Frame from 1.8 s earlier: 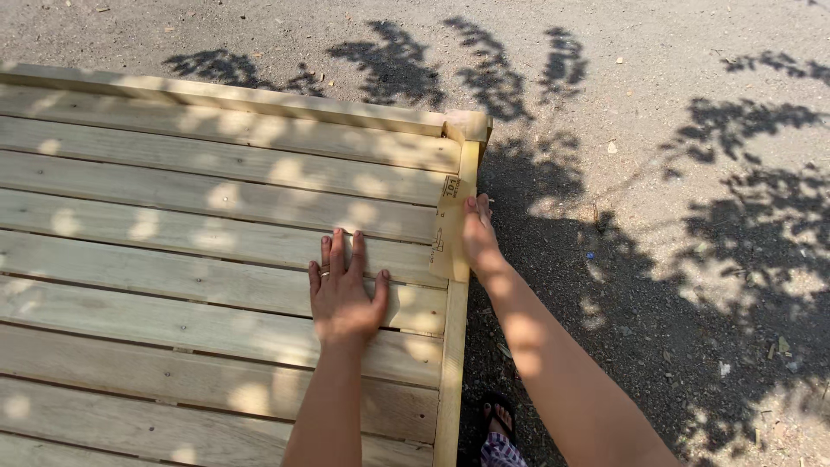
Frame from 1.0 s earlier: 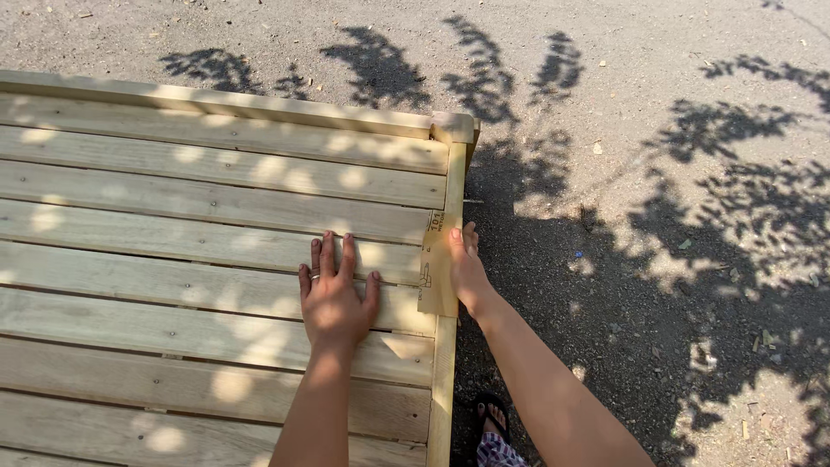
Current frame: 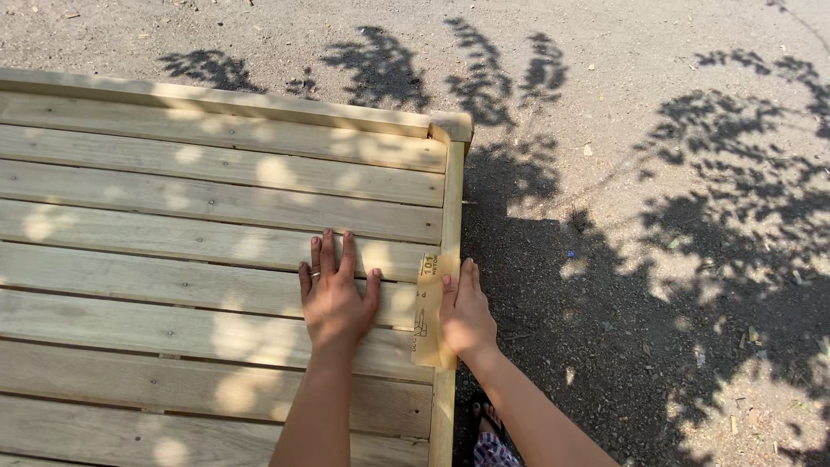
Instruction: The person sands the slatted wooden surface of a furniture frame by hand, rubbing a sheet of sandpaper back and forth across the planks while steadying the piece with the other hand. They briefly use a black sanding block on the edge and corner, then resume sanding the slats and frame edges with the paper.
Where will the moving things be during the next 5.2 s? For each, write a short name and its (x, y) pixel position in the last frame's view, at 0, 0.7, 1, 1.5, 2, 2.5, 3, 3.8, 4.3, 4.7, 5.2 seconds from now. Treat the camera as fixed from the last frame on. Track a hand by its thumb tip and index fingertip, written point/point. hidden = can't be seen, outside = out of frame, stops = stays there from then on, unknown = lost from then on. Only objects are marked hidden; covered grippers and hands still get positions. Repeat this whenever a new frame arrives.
tan sandpaper sheet with black print: (432, 311) (428, 300) (435, 206) (435, 215) (431, 256) (433, 242) (427, 333) (432, 194) (429, 204) (428, 262) (425, 265)
right hand: (448, 269)/(474, 251) (445, 263)/(477, 240) (451, 179)/(475, 172) (458, 175)/(466, 178) (456, 219)/(461, 209) (455, 203)/(456, 193) (448, 294)/(464, 278) (449, 156)/(447, 175) (445, 164)/(445, 185) (444, 217)/(443, 223) (445, 217)/(460, 217)

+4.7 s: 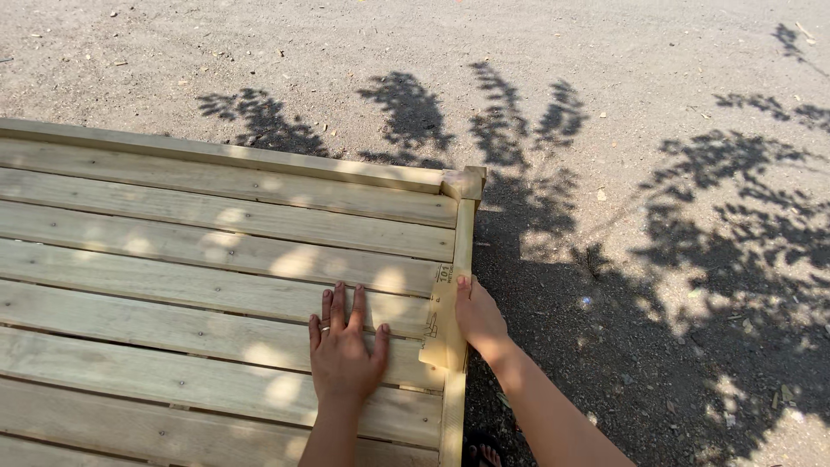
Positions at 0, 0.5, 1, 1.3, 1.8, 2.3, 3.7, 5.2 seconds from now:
tan sandpaper sheet with black print: (445, 318) (442, 321) (438, 326) (428, 393) (437, 273) (438, 286) (449, 224) (342, 237)
left hand: (383, 324)/(357, 285) (384, 326)/(359, 286) (380, 325)/(355, 284) (379, 322)/(354, 283) (377, 332)/(353, 290) (375, 330)/(352, 288) (379, 321)/(353, 283) (286, 328)/(240, 313)
right hand: (462, 274)/(461, 278) (463, 274)/(478, 272) (456, 285)/(477, 281) (442, 338)/(474, 328) (448, 227)/(475, 234) (413, 349)/(454, 273) (414, 250)/(422, 209) (340, 286)/(307, 250)

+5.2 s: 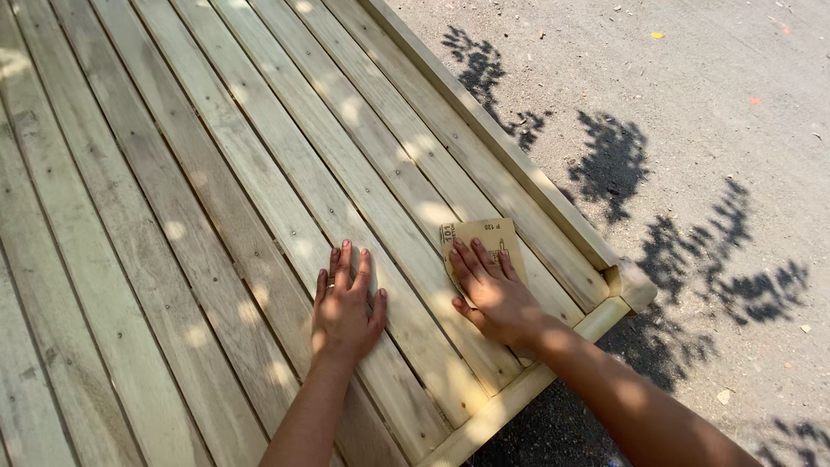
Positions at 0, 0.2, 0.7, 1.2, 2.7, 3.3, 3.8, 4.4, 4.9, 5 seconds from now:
tan sandpaper sheet with black print: (484, 262) (486, 271) (488, 266) (486, 268) (318, 380) (333, 404) (366, 382) (182, 300) (57, 459) (53, 453)
left hand: (381, 288)/(362, 247) (376, 288)/(355, 250) (375, 285)/(350, 245) (373, 283)/(354, 244) (180, 352)/(135, 331) (128, 368)/(80, 355) (143, 361)/(94, 345) (148, 352)/(116, 334) outside outside
right hand: (447, 298)/(448, 245) (459, 314)/(457, 262) (463, 319)/(460, 259) (465, 319)/(455, 267) (326, 438)/(279, 409) (316, 371)/(291, 323) (350, 421)/(340, 354) (143, 330)/(132, 304) outside outside

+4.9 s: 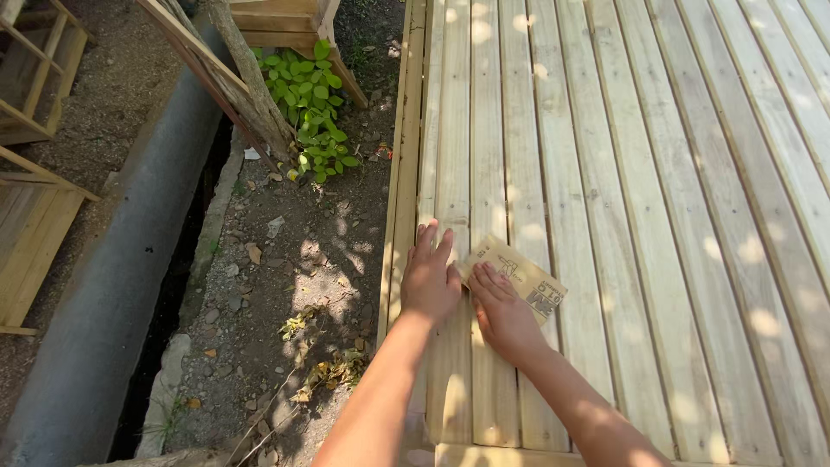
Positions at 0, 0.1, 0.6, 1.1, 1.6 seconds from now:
tan sandpaper sheet with black print: (514, 282) (517, 276) (547, 276) (542, 219) (556, 174)
left hand: (448, 265)/(448, 228) (430, 279)/(428, 239) (372, 272)/(368, 236) (422, 222)/(435, 192) (489, 164)/(505, 138)
right hand: (477, 299)/(470, 271) (479, 291)/(475, 263) (499, 257)/(556, 238) (499, 197)/(550, 183) (513, 155)/(568, 145)

